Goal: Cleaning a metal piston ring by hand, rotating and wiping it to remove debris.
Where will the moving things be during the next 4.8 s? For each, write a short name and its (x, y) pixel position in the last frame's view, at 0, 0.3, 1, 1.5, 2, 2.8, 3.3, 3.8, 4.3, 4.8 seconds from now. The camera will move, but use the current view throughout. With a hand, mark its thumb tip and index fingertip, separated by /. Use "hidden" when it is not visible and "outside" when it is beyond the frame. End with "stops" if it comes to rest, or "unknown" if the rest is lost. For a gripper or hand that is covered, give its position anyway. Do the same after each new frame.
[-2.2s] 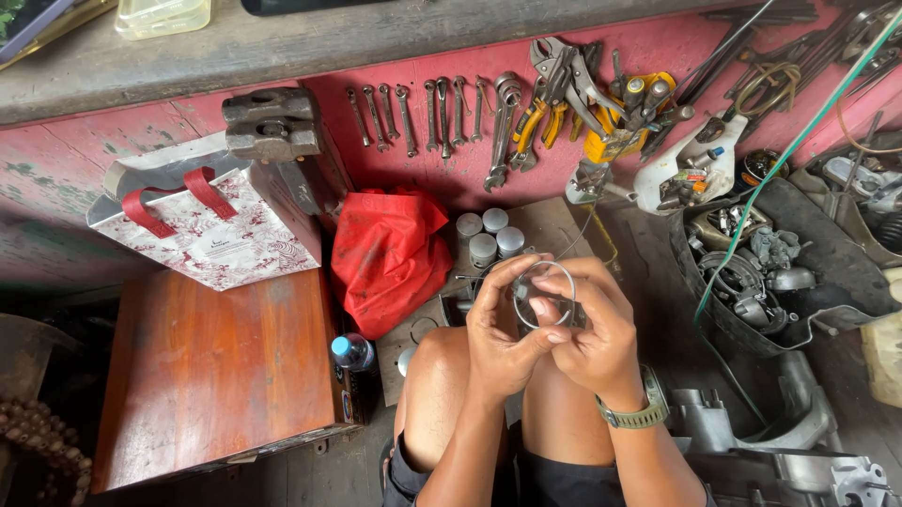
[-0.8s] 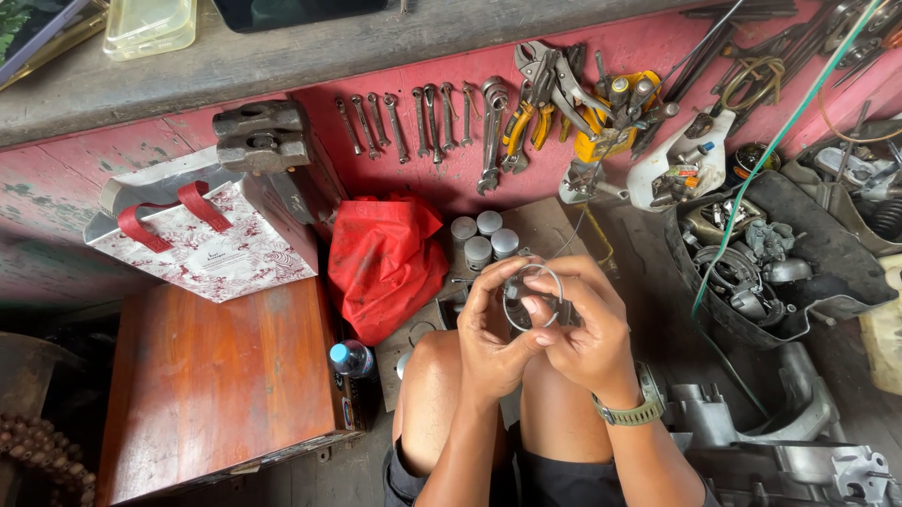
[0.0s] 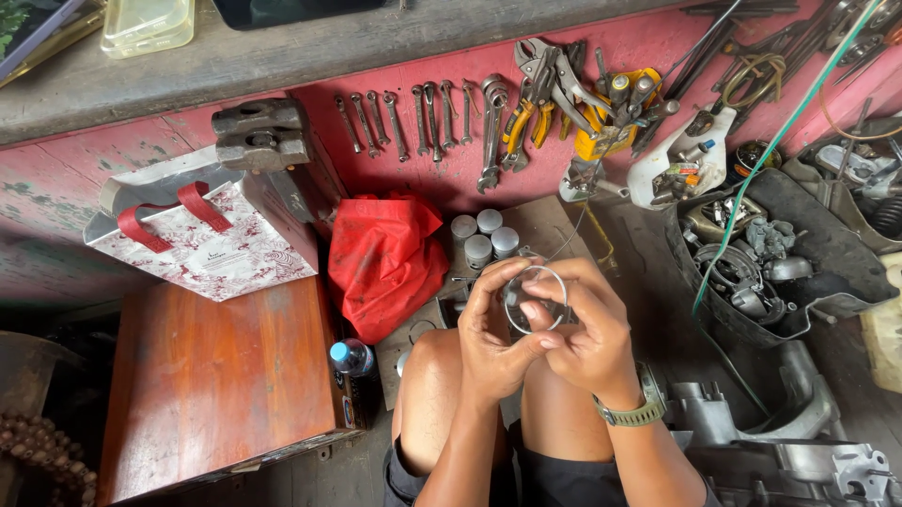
right hand: (530, 300)/(530, 286) (528, 304)/(526, 292) (528, 303)/(528, 288) (529, 300)/(528, 286) (530, 302)/(527, 286) (526, 302)/(524, 285) (527, 300)/(523, 284) (524, 303)/(520, 289) (520, 309)/(518, 295) (520, 310)/(515, 297)

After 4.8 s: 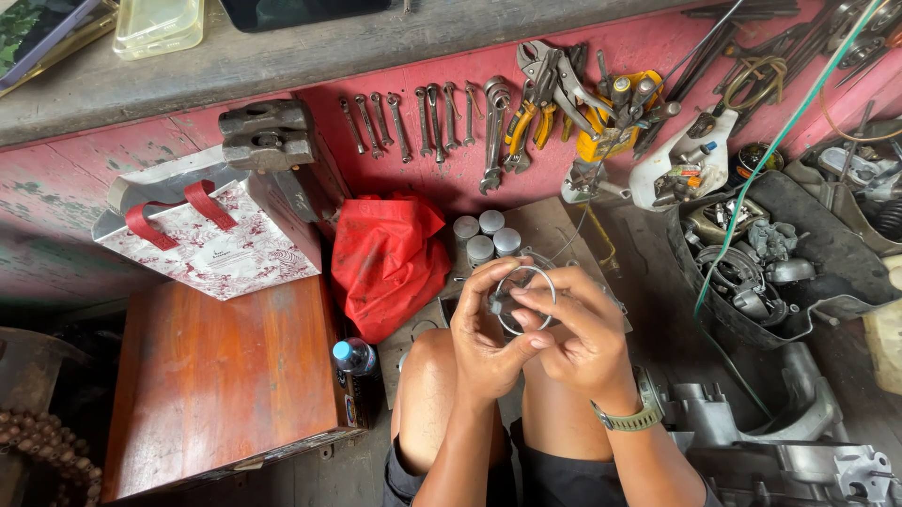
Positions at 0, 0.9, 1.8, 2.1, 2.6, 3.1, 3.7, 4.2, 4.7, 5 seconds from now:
right hand: (521, 308)/(516, 294) (522, 305)/(518, 290) (519, 310)/(510, 301) (521, 307)/(513, 296) (526, 298)/(518, 288) (533, 292)/(525, 280) (531, 296)/(521, 285) (533, 291)/(522, 281) stops

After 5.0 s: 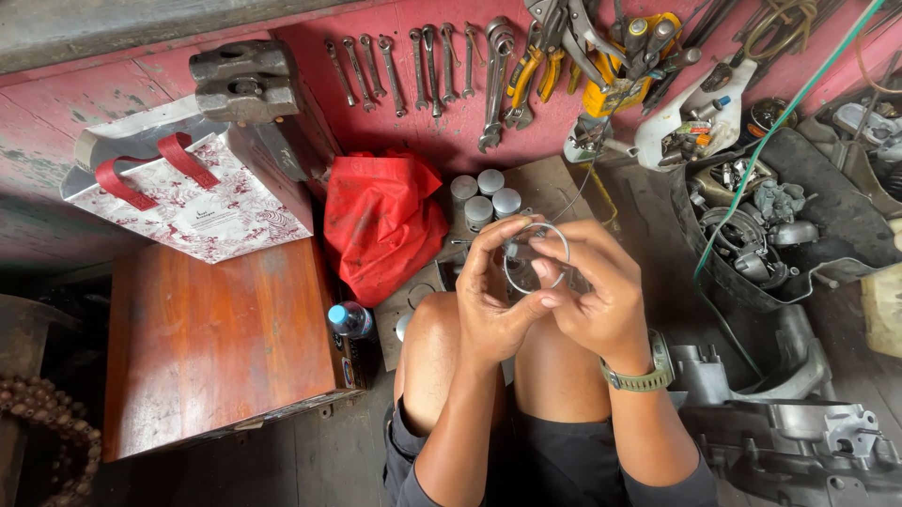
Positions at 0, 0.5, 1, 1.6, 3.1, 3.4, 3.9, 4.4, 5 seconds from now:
left hand: (563, 298)/(521, 225) (568, 296)/(522, 223) (575, 298)/(526, 224) (572, 301)/(521, 227) (575, 293)/(520, 225) (578, 293)/(516, 224) (572, 282)/(509, 223) stops
right hand: (538, 258)/(531, 243) (542, 255)/(537, 241) (541, 258)/(538, 246) (545, 250)/(542, 241) (551, 239)/(554, 232) (553, 237)/(557, 229) (542, 244)/(549, 236) (549, 240)/(555, 233) (557, 238)/(557, 221)

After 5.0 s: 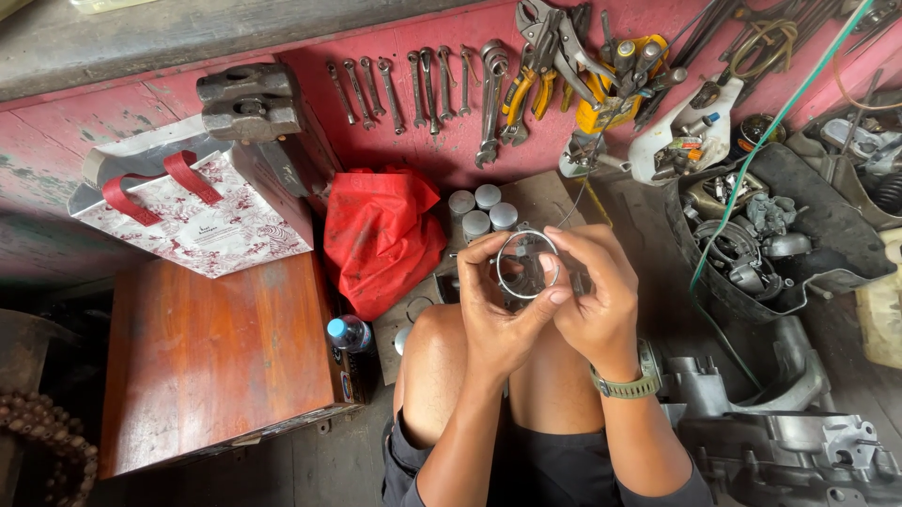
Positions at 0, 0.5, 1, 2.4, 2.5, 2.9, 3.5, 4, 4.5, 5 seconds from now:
thin metal piston ring: (528, 265) (533, 263) (551, 268) (546, 268) stops
left hand: (569, 294)/(504, 243) (569, 297)/(505, 242) (574, 306)/(514, 230) (570, 304)/(521, 231) (571, 308)/(517, 232) (568, 304)/(515, 232) (569, 304)/(519, 232) (569, 304)/(514, 234) stops
right hand: (550, 249)/(549, 233) (557, 248)/(548, 225) (562, 255)/(562, 229) (557, 259)/(568, 227) (560, 253)/(574, 228) (557, 251)/(567, 251) stops

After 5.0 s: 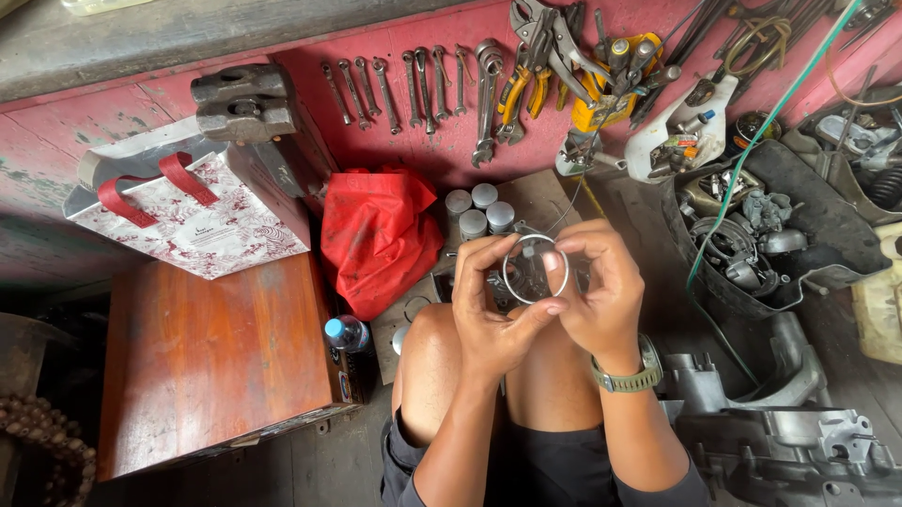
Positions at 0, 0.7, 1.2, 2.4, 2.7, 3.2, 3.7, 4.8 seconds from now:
thin metal piston ring: (536, 269) (533, 268) (532, 269) (536, 269) (539, 268) (537, 267) (529, 264) (584, 306)
left hand: (565, 301)/(509, 238) (564, 300)/(508, 237) (564, 300)/(505, 238) (567, 300)/(509, 240) (570, 299)/(513, 237) (568, 296)/(506, 237) (564, 286)/(495, 234) (576, 354)/(488, 295)
right hand: (551, 248)/(560, 249) (552, 246)/(560, 247) (554, 244)/(562, 245) (551, 252)/(561, 251) (540, 257)/(553, 258) (554, 253)/(564, 250) (551, 247)/(557, 244) (611, 307)/(612, 289)

